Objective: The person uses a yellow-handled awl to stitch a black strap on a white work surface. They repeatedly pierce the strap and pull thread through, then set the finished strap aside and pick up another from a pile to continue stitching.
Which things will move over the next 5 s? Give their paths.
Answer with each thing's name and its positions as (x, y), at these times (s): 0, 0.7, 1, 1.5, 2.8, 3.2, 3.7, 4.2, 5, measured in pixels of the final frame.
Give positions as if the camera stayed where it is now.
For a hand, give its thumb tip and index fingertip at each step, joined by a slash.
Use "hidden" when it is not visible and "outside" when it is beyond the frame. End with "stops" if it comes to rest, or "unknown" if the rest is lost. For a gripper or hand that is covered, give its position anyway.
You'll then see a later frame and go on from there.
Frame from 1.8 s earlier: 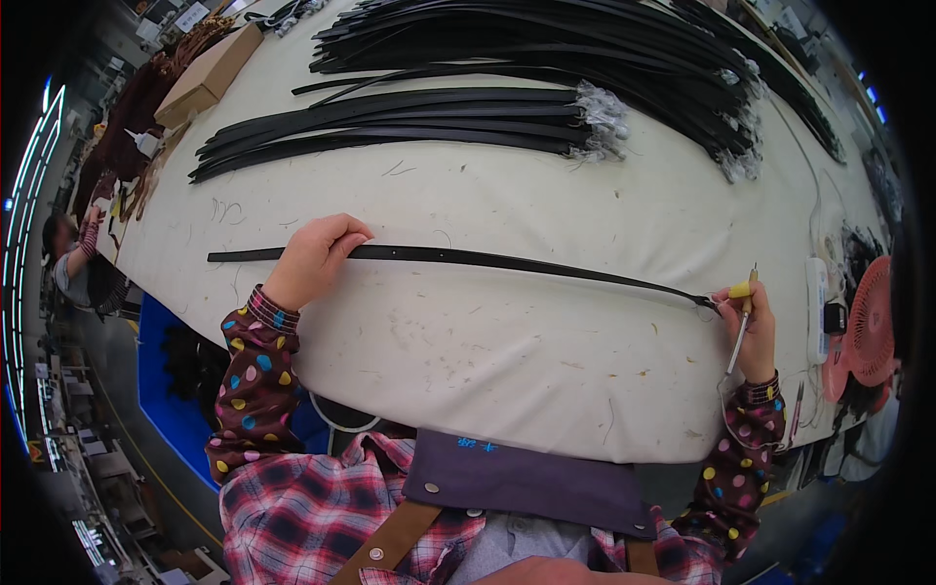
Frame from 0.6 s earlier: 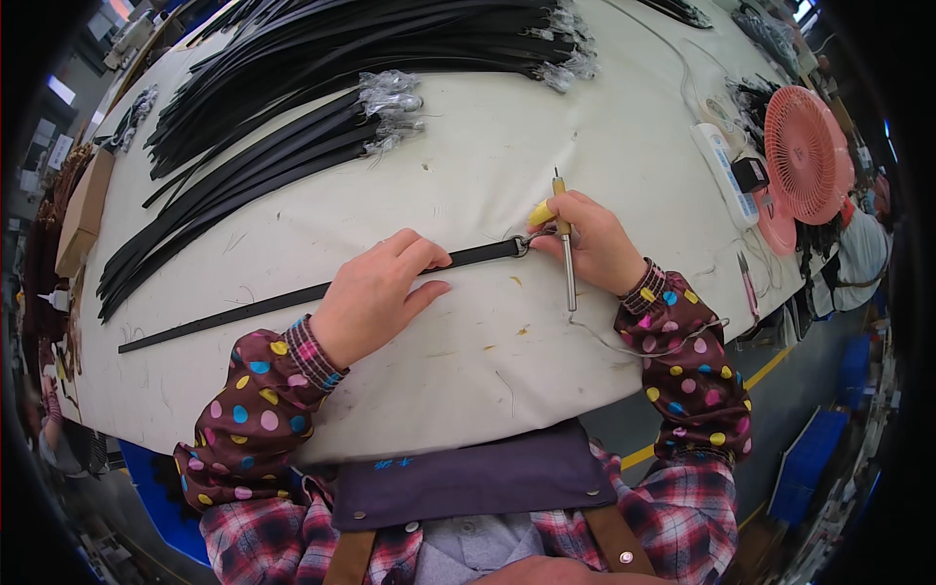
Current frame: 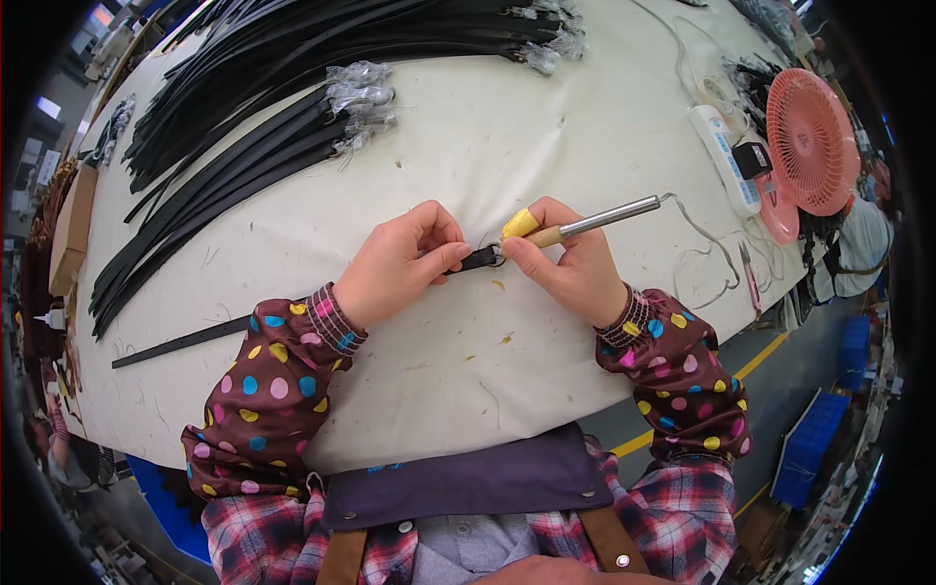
black strap with metal clasp: (241, 325) (302, 304) (301, 304) (305, 303) (238, 324) (240, 324) (241, 323) (240, 323) (251, 321)
corded awl-like tool with metal shaft: (582, 225) (567, 233) (565, 234) hidden (567, 229) (565, 230) (562, 232) (561, 232) (587, 224)
left hand: (465, 252)/(453, 250) (469, 247)/(455, 249) (472, 246)/(458, 248) (472, 245)/(456, 248) (463, 256)/(460, 239) (465, 247)/(459, 244) (465, 244)/(460, 244) (465, 244)/(460, 244) (389, 293)/(378, 271)

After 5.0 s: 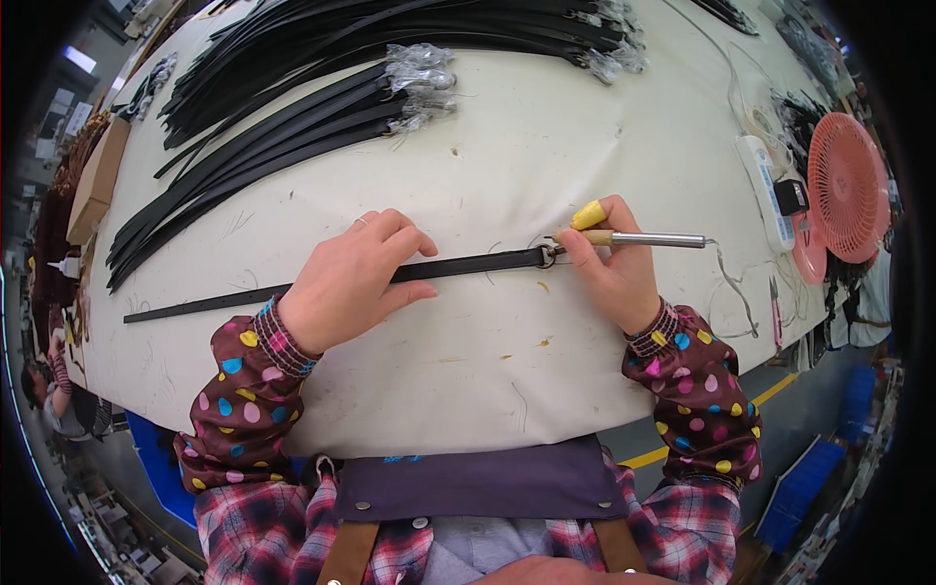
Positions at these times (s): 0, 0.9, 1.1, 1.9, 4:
black strap with metal clasp: (278, 292) (333, 292) (326, 294) (351, 282) (371, 270)
corded awl-like tool with metal shaft: (632, 238) (591, 224) (500, 233) (461, 230) (460, 236)
left hand: (427, 280)/(419, 257) outside (399, 569)/outside (337, 295)/(331, 262) (367, 245)/(362, 248)
right hand: (561, 235)/(579, 227) (516, 222)/(532, 212) (424, 249)/(442, 235) (394, 257)/(406, 244) (395, 257)/(412, 243)

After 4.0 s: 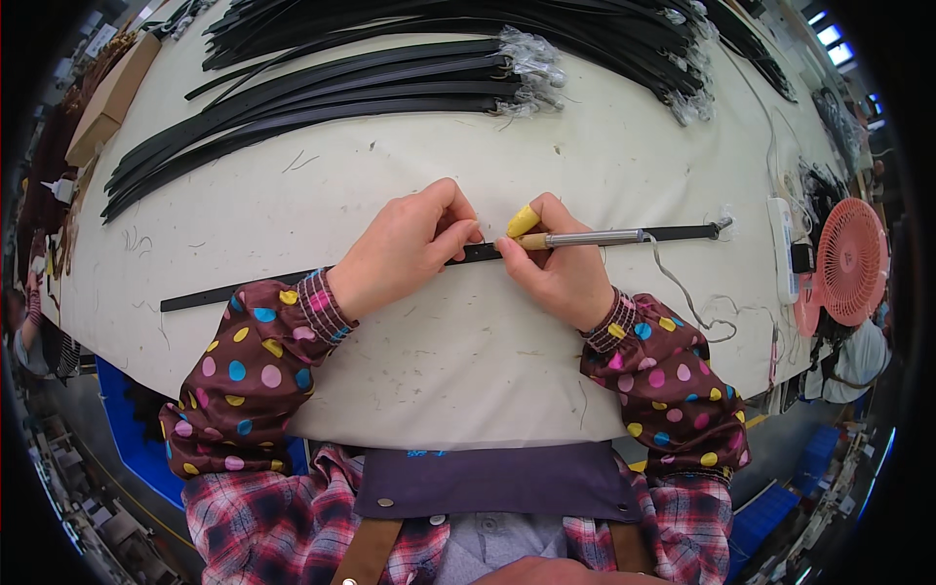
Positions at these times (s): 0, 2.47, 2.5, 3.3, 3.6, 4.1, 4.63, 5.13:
black strap with metal clasp: (471, 253) (376, 264) (376, 264) (371, 264) (369, 263) (384, 276) stops
corded awl-like tool with metal shaft: (570, 238) (463, 236) (462, 236) (457, 236) (467, 233) (508, 250) (469, 265) (461, 265)
left hand: (470, 227)/(461, 228) (366, 251)/(357, 247) (366, 251)/(357, 247) (364, 248)/(355, 247) (352, 242)/(342, 234) (358, 291)/(347, 277) (363, 288)/(355, 277) (365, 278)/(357, 270)
right hand: (499, 245)/(519, 235) (391, 255)/(411, 241) (391, 255)/(411, 240) (385, 255)/(407, 241) (391, 251)/(414, 237) (419, 262)/(443, 246) (393, 282)/(414, 266) (390, 282)/(409, 266)

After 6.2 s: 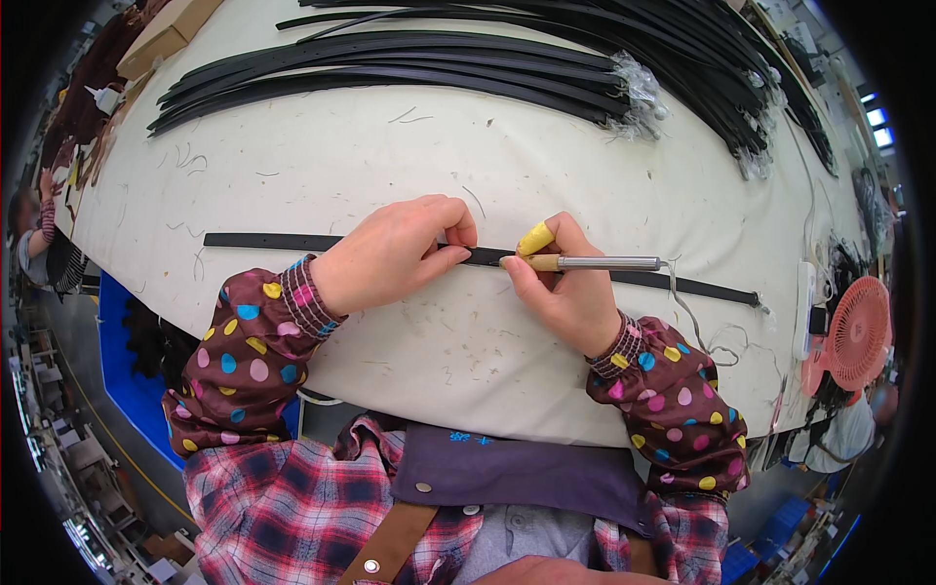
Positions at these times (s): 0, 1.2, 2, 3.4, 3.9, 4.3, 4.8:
black strap with metal clasp: (486, 256) (481, 257) (495, 257) (497, 257) (543, 261) (584, 267) (579, 265)
corded awl-like tool with metal shaft: (584, 263) (576, 264) (598, 260) (599, 261) (668, 271) (670, 266) (676, 262)
right hand: (506, 264)/(529, 252) (502, 263)/(527, 254) (522, 260)/(547, 252) (522, 258)/(546, 250) (609, 258)/(626, 257) (613, 254)/(629, 254) (621, 248)/(632, 251)

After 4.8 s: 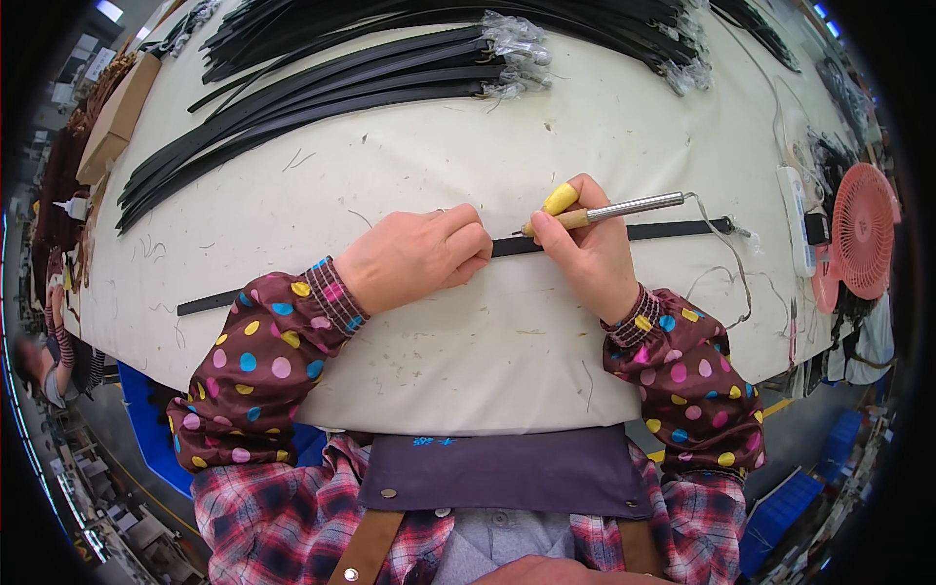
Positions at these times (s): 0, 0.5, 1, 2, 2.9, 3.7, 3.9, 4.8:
black strap with metal clasp: (497, 247) (488, 249) (485, 249) (485, 249) (445, 256) stops
corded awl-like tool with metal shaft: (603, 212) (597, 218) (579, 234) (571, 239) (552, 234) (540, 242) stops
left hand: (474, 262)/(473, 251) (464, 280)/(461, 266) (470, 243)/(463, 236) (470, 243)/(462, 234) (412, 272)/(415, 255) (413, 271)/(415, 254) unknown
right hand: (531, 216)/(550, 215) (524, 223)/(544, 221) (501, 251)/(527, 238) (499, 253)/(525, 240) (475, 250)/(499, 238) stops

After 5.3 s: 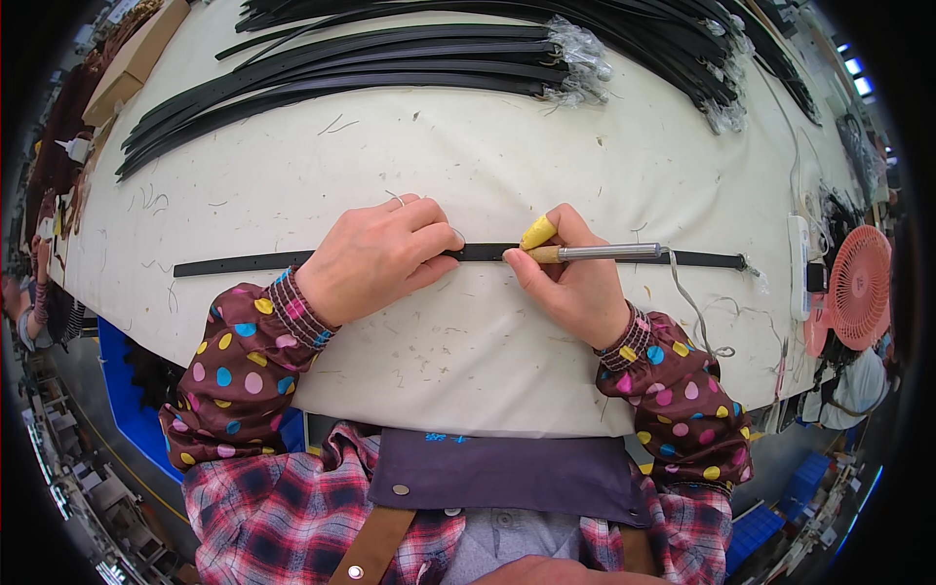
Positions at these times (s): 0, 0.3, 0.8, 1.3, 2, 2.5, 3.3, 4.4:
black strap with metal clasp: (472, 252) (473, 252) (473, 252) (473, 251) (477, 252) (442, 250) (435, 248) (444, 252)
corded awl-like tool with metal shaft: (582, 253) (582, 253) (585, 252) (579, 253) (598, 239) (612, 231) (604, 241) (587, 275)
right hand: (507, 256)/(535, 246) (507, 256)/(534, 247) (507, 255)/(534, 245) (502, 257)/(532, 247) (521, 242)/(546, 236) (544, 226)/(562, 219) (555, 213)/(539, 197) (541, 240)/(532, 219)

